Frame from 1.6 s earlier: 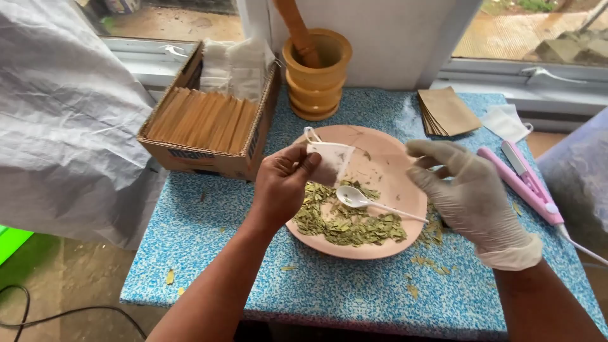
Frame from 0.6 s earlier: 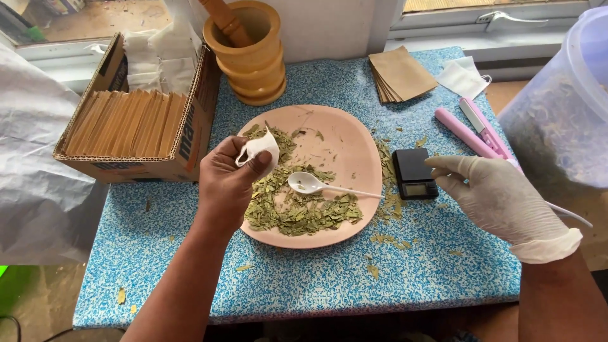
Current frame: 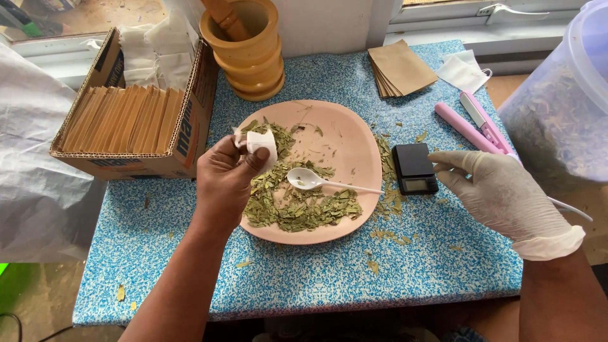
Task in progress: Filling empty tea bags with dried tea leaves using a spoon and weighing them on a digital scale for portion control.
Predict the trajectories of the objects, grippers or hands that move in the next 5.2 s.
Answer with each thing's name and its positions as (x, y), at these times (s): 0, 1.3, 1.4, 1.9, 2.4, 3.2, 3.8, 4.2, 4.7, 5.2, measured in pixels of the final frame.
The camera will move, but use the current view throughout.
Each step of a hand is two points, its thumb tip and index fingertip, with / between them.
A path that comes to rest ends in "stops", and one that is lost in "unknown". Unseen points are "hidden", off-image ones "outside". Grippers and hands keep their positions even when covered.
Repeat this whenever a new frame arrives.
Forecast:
white tea bag with dried leaves: (261, 149) (282, 155) (300, 163) (347, 175) (347, 177) (336, 180) (424, 134) (418, 147) stops
left hand: (266, 152)/(265, 141) (275, 155)/(285, 156) (293, 163)/(302, 159) (319, 173)/(318, 158) (324, 172)/(329, 173) (352, 201)/(321, 142) (307, 173)/(304, 145) (310, 175)/(308, 148) stops
right hand: (437, 172)/(430, 157) (415, 167)/(410, 147) (386, 179)/(379, 157) (357, 178)/(356, 175) (353, 179)/(352, 174) (339, 192)/(338, 188) (434, 144)/(434, 135) (427, 151)/(427, 147) (436, 146)/(435, 144) (444, 146)/(439, 144)

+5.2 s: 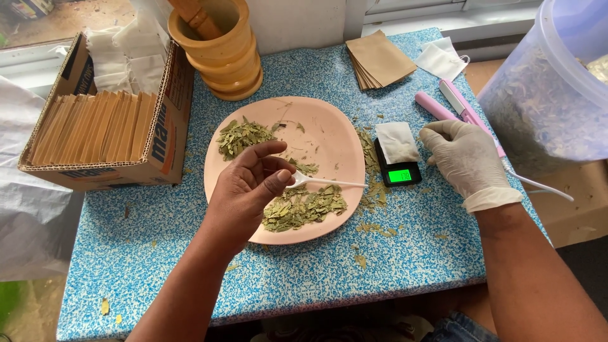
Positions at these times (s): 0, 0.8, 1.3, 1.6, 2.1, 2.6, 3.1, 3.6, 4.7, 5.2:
white tea bag with dried leaves: (397, 143) (397, 143) (397, 143) (397, 143) (397, 143) (398, 142) (393, 145) (258, 167) (227, 158) (241, 163)
white plastic spoon: (317, 181) (317, 181) (317, 181) (317, 181) (317, 181) (317, 181) (317, 181) (317, 181) (307, 174) (292, 137)
left hand: (286, 173)/(285, 148) (288, 174)/(286, 148) (288, 174)/(286, 148) (286, 173)/(285, 148) (260, 163)/(260, 141) (258, 161)/(259, 141) (252, 159)/(252, 139) (261, 177)/(257, 138) (220, 154)/(227, 158) (238, 162)/(241, 160)
right hand: (423, 135)/(419, 134) (422, 135)/(418, 134) (422, 135)/(417, 133) (423, 134)/(418, 133) (415, 117)/(413, 100) (402, 125)/(389, 113) (407, 116)/(392, 111) (271, 147)/(253, 121) (317, 178)/(318, 172) (297, 140)/(303, 121)

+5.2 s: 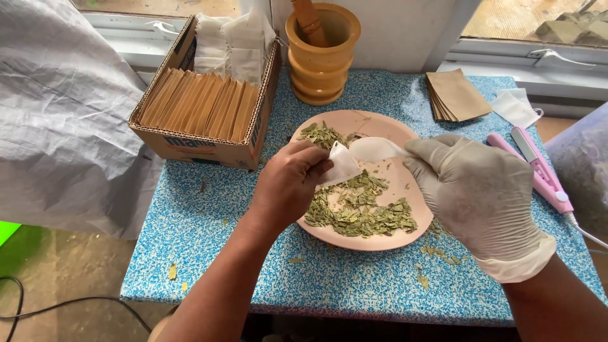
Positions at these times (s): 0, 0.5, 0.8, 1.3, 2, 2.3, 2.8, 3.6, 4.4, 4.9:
white tea bag with dried leaves: (338, 164) (350, 175) (350, 166) (360, 166) (354, 164) (360, 165) (360, 163) (363, 166) (359, 163) (357, 163)
white plastic spoon: (397, 151) (383, 171) (395, 162) (393, 165) (391, 170) hidden hidden hidden (391, 172) (392, 173)
left hand: (330, 163)/(330, 162) (345, 167)/(344, 152) (338, 180)/(336, 143) (344, 174)/(345, 145) (335, 164)/(338, 145) (338, 170)/(345, 141) (339, 171)/(342, 140) (347, 174)/(349, 141) (339, 165)/(342, 141) (337, 164)/(340, 141)
right hand: (401, 155)/(410, 139) (388, 177)/(390, 162) (400, 167)/(402, 151) (392, 178)/(389, 160) (395, 177)/(391, 164) (392, 179)/(392, 166) stops

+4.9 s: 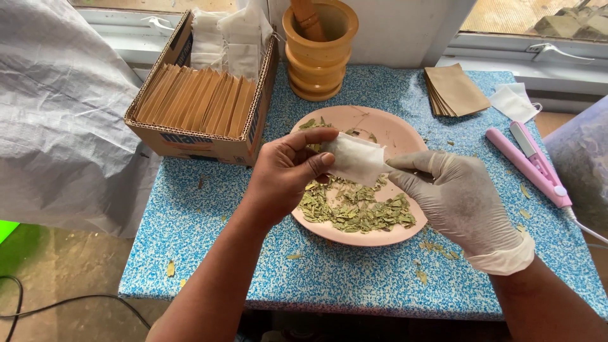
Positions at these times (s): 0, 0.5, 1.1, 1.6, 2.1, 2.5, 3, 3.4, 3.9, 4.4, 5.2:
white tea bag with dried leaves: (353, 159) (357, 161) (359, 161) (350, 155) (340, 159) (343, 181) (327, 168) (324, 162) (306, 145) (343, 164) (382, 181)
white plastic spoon: (389, 169) (391, 170) (391, 168) (390, 167) (386, 170) (374, 185) (394, 171) (410, 151) (399, 177) (368, 194) (368, 194)
left hand: (334, 160)/(336, 136) (340, 166)/(344, 137) (335, 160)/(341, 137) (326, 155)/(331, 131) (346, 183)/(344, 135) (336, 183)/(350, 142) (325, 181)/(332, 128) (329, 182)/(329, 123) (343, 158)/(324, 114) (342, 149)/(318, 113) (362, 170)/(363, 158)
right hand: (388, 179)/(387, 164) (387, 178)/(389, 164) (387, 182)/(384, 166) (392, 180)/(387, 164) (387, 180)/(387, 167) (378, 192)/(377, 176) (397, 182)/(399, 170) (412, 166)/(420, 147) (401, 186)/(403, 176) (352, 187)/(360, 160) (386, 190)/(374, 179)

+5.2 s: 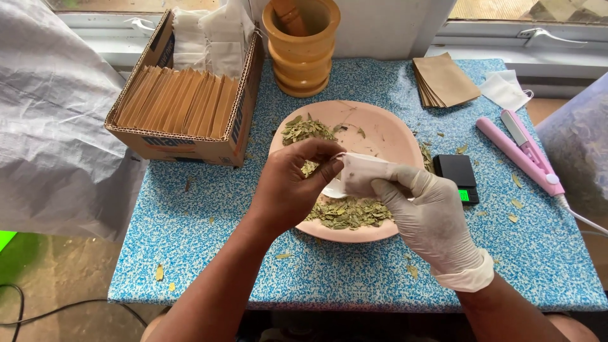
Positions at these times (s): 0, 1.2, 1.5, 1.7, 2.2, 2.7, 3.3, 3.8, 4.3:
white tea bag with dried leaves: (365, 176) (369, 177) (372, 176) (372, 176) (371, 174) (363, 180) (371, 193) (376, 181) (469, 149)
left hand: (344, 165)/(345, 153) (348, 173)/(349, 153) (350, 177)/(348, 157) (348, 172)/(347, 157) (355, 169)/(360, 169) (360, 178)/(339, 163) (372, 186)/(359, 150) (383, 187)/(362, 150) (357, 174)/(345, 138)
right hand: (369, 185)/(357, 174) (377, 190)/(372, 170) (380, 186)/(373, 168) (380, 186)/(373, 168) (368, 179)/(363, 173) (366, 183)/(361, 179) (361, 182)/(361, 177) (371, 192)/(374, 177) (480, 160)/(483, 150)

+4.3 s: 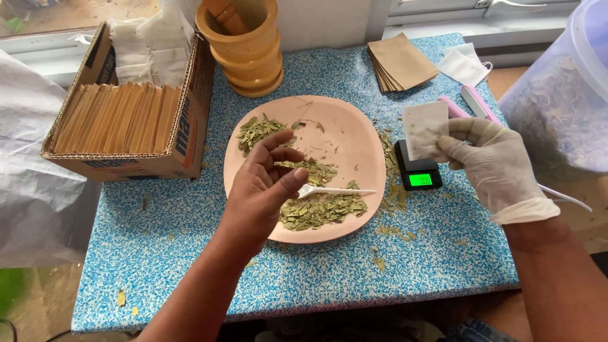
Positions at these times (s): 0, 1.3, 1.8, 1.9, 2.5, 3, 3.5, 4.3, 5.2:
white tea bag with dried leaves: (426, 131) (419, 146) (419, 146) (419, 146) (419, 146) (419, 146) (419, 146) (410, 140) (257, 167)
left hand: (303, 173)/(292, 136) (306, 173)/(295, 138) (306, 172)/(296, 138) (307, 173)/(296, 139) (307, 174)/(296, 141) (306, 173)/(295, 140) (302, 172)/(294, 139) (293, 168)/(289, 142) (258, 164)/(257, 153)
right hand: (438, 141)/(440, 130) (450, 136)/(447, 136) (452, 133)/(448, 135) (453, 134)/(449, 135) (453, 133)/(449, 135) (452, 129)/(448, 121) (422, 120)/(421, 102) (420, 124)/(410, 107) (328, 190)/(329, 181)

